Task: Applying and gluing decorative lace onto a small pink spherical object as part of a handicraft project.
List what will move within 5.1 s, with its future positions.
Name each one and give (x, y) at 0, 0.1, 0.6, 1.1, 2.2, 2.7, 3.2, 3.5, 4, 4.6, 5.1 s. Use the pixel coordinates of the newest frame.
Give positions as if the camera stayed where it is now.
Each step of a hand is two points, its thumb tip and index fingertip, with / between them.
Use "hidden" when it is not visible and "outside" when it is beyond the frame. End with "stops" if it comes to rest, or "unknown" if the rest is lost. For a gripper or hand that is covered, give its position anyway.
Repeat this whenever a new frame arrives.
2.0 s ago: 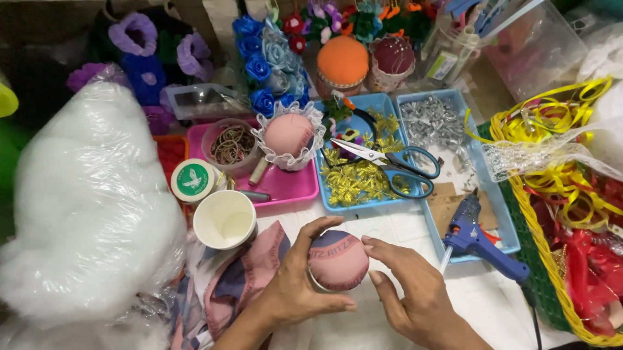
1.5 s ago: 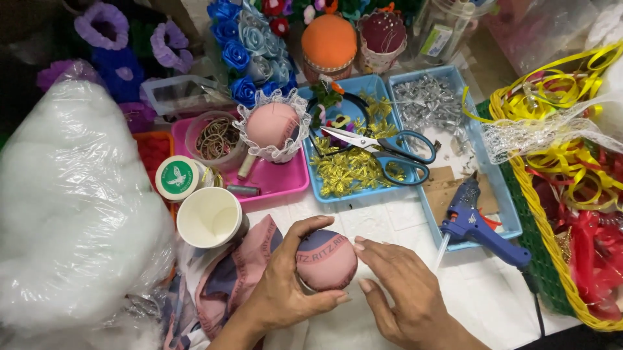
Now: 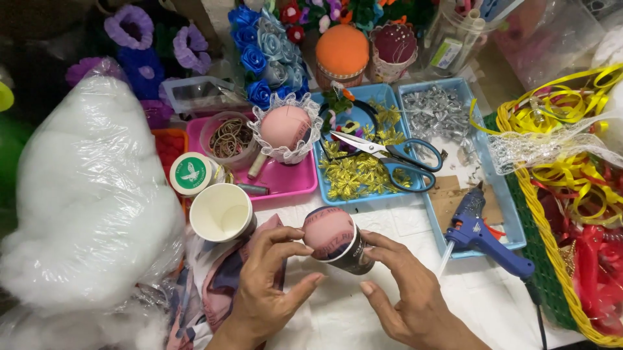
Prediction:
pink and navy fabric ball in paper cup: (336, 239) (337, 240) (367, 263) (393, 271) (341, 255) (343, 255) (336, 251) (336, 251) (335, 253) (342, 261) (361, 274)
pink pincushion with white lace trim: (285, 128) (285, 128) (285, 128) (285, 128) (287, 139) (284, 152) stops
left hand: (320, 273)/(307, 250) (323, 273)/(310, 247) (380, 277)/(373, 229) (425, 280)/(396, 253) (357, 309)/(342, 226) (357, 303)/(346, 224) (349, 296)/(329, 212) (331, 288)/(308, 222) (329, 280)/(317, 222) (357, 287)/(341, 223) (364, 288)/(354, 245)
right hand: (368, 283)/(368, 252) (366, 285)/(372, 251) (369, 296)/(394, 240) (426, 270)/(430, 215) (279, 166)/(285, 118) (288, 179)/(277, 129) (376, 204)/(364, 147) (375, 262)/(363, 210) (365, 283)/(356, 233) (343, 298)/(329, 243) (350, 292)/(342, 261)

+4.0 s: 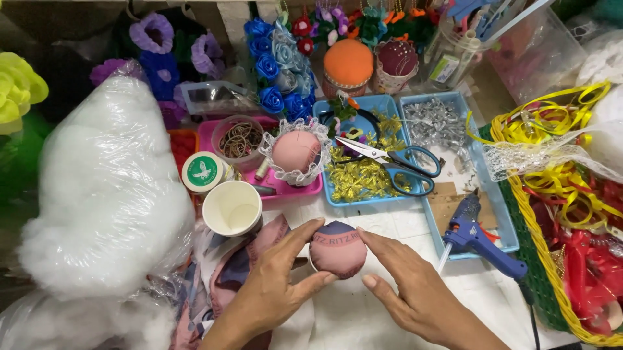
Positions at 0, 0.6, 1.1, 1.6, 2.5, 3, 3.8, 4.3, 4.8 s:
pink and navy fabric ball in paper cup: (338, 250) (345, 256) (363, 268) (359, 268) (347, 251) (347, 253) (346, 248) (346, 253) (330, 228)
left hand: (332, 276)/(321, 221) (358, 283)/(344, 221) (365, 283)/(356, 242) (362, 283)/(355, 236) (349, 283)/(336, 214) (364, 299)/(335, 211) (359, 264)/(349, 213) (360, 284)/(355, 217) (353, 257)/(331, 197)
right hand: (366, 278)/(358, 231) (347, 289)/(334, 237) (354, 284)/(345, 256) (346, 282)/(346, 249) (385, 216)/(347, 219) (397, 235)/(362, 211) (400, 293)/(381, 250) (369, 299)/(361, 269) (381, 288)/(367, 255)

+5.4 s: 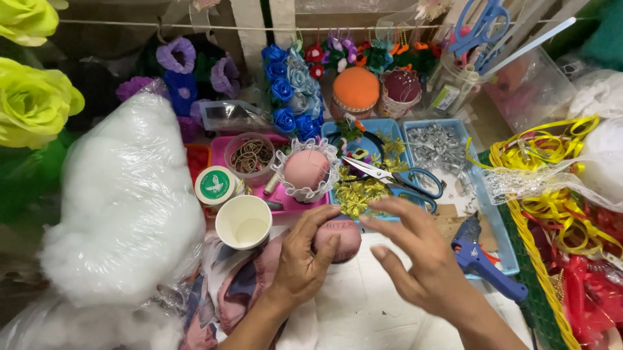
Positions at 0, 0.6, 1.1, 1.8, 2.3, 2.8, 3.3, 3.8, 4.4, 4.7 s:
thin sewing needle: hidden hidden hidden (305, 156) (346, 224) (341, 225) (343, 228) (340, 223) (303, 156) (305, 159)
left hand: (334, 236)/(337, 209) (328, 247)/(315, 185) (332, 242)/(316, 185) (335, 246)/(316, 185) (356, 276)/(327, 200) (355, 270)/(327, 202) (357, 272)/(333, 206) (357, 271)/(332, 206) stops
right hand: (378, 247)/(364, 221) (306, 156)/(310, 157) (312, 150)/(314, 153) (307, 153)/(311, 158) (354, 228)/(355, 225) (349, 234)/(347, 225) (351, 230)/(350, 229) (350, 223)/(349, 222) (308, 152)/(307, 152) (327, 158)/(325, 142)

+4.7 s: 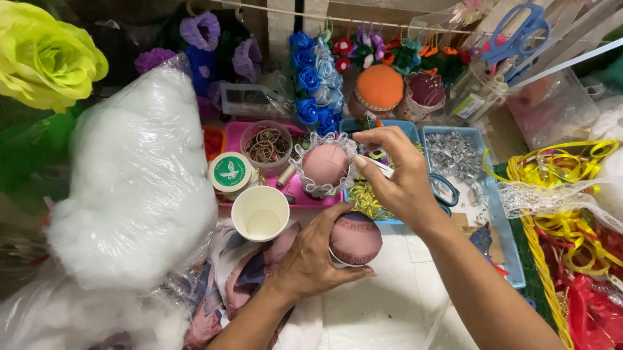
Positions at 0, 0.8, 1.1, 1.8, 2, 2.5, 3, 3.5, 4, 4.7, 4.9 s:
pink and navy fabric ball in paper cup: (354, 240) (367, 254) (371, 254) (361, 259) (360, 256) (356, 255) (353, 261) stops
left hand: (372, 273)/(349, 205) (377, 288)/(358, 218) (346, 248)/(345, 239) (347, 254)/(344, 248) (344, 257)/(337, 247) (338, 256)/(334, 251) (334, 256)/(331, 262) (335, 257)/(335, 253) (343, 265)/(336, 247) (341, 263)/(333, 260) (340, 260)/(329, 266)
right hand: (357, 156)/(356, 139) (371, 281)/(365, 226) (371, 280)/(370, 231) (358, 280)/(354, 230) (355, 279)/(353, 230) (343, 282)/(345, 231) (344, 288)/(344, 243) (345, 283)/(344, 233) (346, 283)/(344, 232) (348, 282)/(342, 233) (346, 280)/(342, 237)

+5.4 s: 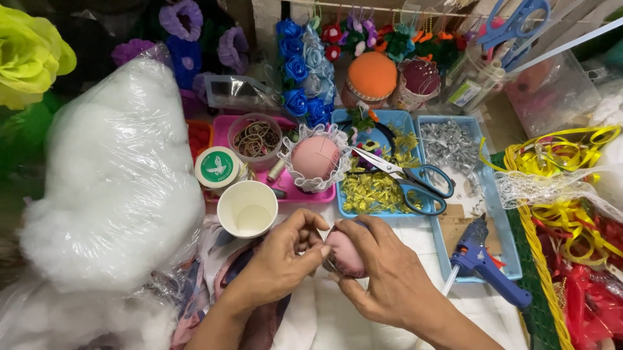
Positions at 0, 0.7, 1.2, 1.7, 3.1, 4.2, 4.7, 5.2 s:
pink and navy fabric ball in paper cup: (346, 251) (352, 256) (354, 256) (355, 257) (354, 258) (351, 257) (359, 261) (365, 263)
left hand: (328, 248)/(329, 231) (333, 255)/(331, 251) (326, 238)/(332, 233) (334, 250)/(338, 237) (338, 263)/(337, 243) (338, 252)/(326, 247) (357, 318)/(351, 223) (360, 289)/(366, 232)
right hand: (338, 277)/(339, 226) (338, 278)/(353, 219) (358, 281)/(352, 219) (370, 282)/(351, 221) (367, 285)/(339, 212) (354, 282)/(344, 209) (368, 267)/(356, 225) (359, 266)/(358, 243)

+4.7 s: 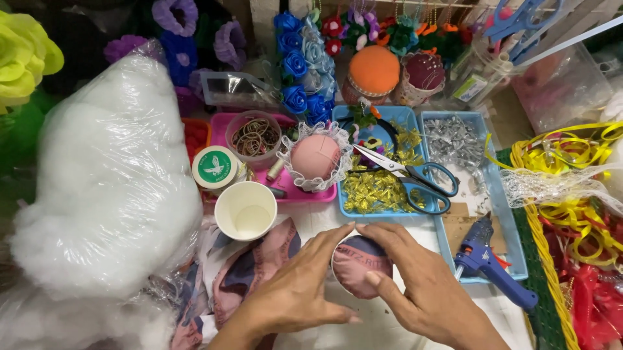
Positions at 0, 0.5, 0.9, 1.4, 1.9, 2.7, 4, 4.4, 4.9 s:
pink and navy fabric ball in paper cup: (360, 265) (366, 266) (363, 254) (367, 256) (370, 258) (358, 244) (362, 251) (362, 253) (366, 246)
left hand: (358, 323)/(352, 225) (361, 292)/(367, 234) (374, 281)/(356, 225) (372, 282)/(361, 225) (369, 286)/(371, 228) (368, 276)/(356, 218) (373, 282)/(370, 217) (365, 278)/(365, 216) (372, 279)/(368, 223)
right hand: (369, 272)/(356, 228) (360, 271)/(359, 246) (364, 264)/(361, 228) (372, 265)/(366, 233) (417, 236)/(366, 230) (423, 232)/(380, 212) (358, 283)/(354, 234) (367, 276)/(354, 240) (406, 285)/(377, 220)

